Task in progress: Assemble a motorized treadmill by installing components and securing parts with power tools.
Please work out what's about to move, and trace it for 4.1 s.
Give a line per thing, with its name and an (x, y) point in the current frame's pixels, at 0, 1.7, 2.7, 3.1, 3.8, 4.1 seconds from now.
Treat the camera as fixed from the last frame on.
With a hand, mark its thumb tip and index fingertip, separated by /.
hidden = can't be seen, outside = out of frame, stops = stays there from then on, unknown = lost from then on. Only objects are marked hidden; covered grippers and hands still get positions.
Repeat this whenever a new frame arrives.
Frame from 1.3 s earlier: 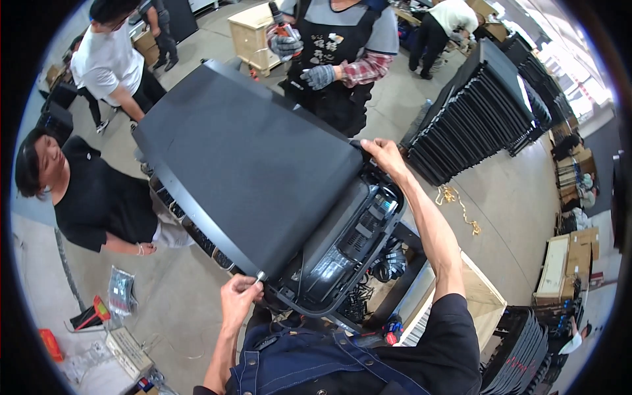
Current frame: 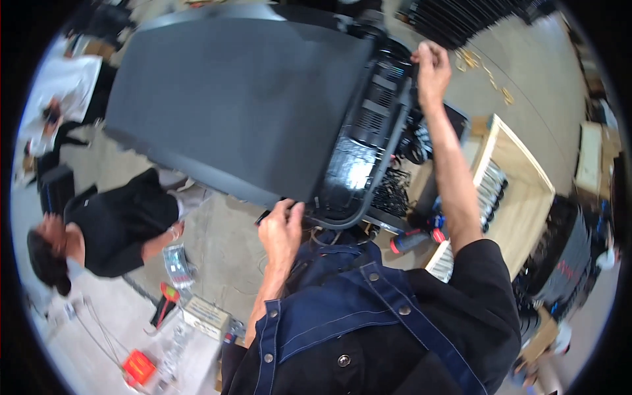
blue and red cordless drill: (422, 237) (422, 237) (422, 237) (432, 229) (379, 264) (381, 262)
left hand: (296, 206)/(290, 204) (299, 187)/(317, 191) (297, 192)/(302, 185) (301, 191)/(303, 187) stops
right hand: (422, 49)/(420, 51) (331, 213)/(334, 210) (319, 212)/(319, 204) (421, 225)/(433, 232) (359, 271)/(370, 254) (363, 265)/(368, 257)

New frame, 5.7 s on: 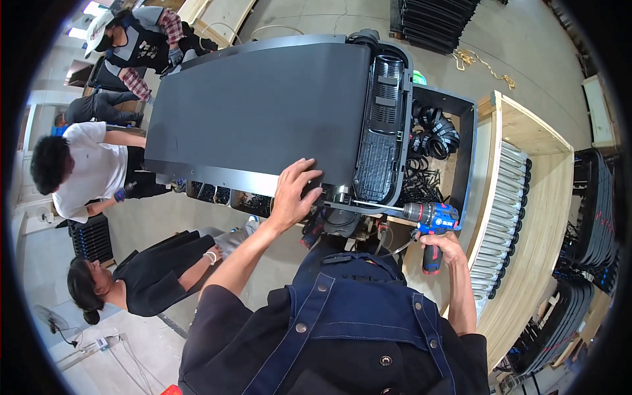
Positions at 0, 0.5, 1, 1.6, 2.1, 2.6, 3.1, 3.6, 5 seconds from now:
blue and red cordless drill: (434, 221) (436, 220) (436, 219) (436, 217) (480, 208) (473, 197) (472, 205) (464, 203) (464, 203)
left hand: (319, 190)/(318, 171) (331, 188)/(333, 180) (331, 187)/(334, 181) (330, 186)/(332, 181) (321, 188)/(324, 183) (322, 186)/(326, 180) (328, 186)/(330, 178) (301, 187)/(302, 176) (241, 149)/(237, 141)
right hand: (423, 241)/(422, 229) (425, 240)/(423, 226) (426, 240)/(425, 224) (425, 236)/(424, 221) (460, 216)/(468, 204) (451, 209)/(467, 207) (445, 220)/(466, 217) (397, 259)/(417, 252) (388, 151)/(393, 145)

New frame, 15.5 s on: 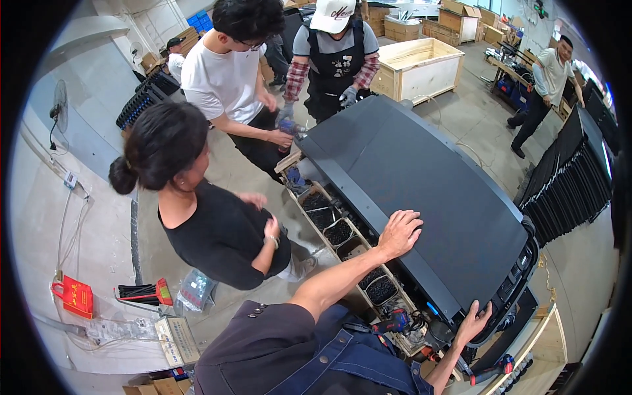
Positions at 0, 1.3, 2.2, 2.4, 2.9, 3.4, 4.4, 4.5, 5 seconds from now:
left hand: (419, 232)/(420, 222) (391, 204)/(393, 196) stops
right hand: (478, 303)/(489, 302) (488, 309)/(497, 313) stops

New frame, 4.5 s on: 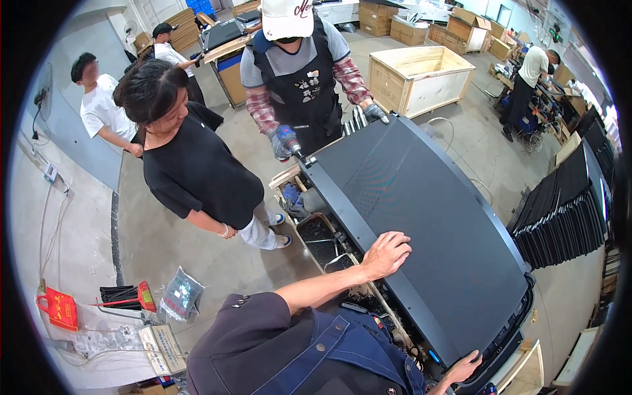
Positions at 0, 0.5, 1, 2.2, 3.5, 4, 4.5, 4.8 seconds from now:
right hand: (479, 351)/(483, 355) (479, 350)/(484, 353) (474, 353)/(480, 356) (474, 356)/(467, 359) (472, 359)/(465, 363) (473, 360)/(464, 366) (478, 360)/(468, 365) (478, 361)/(469, 366)

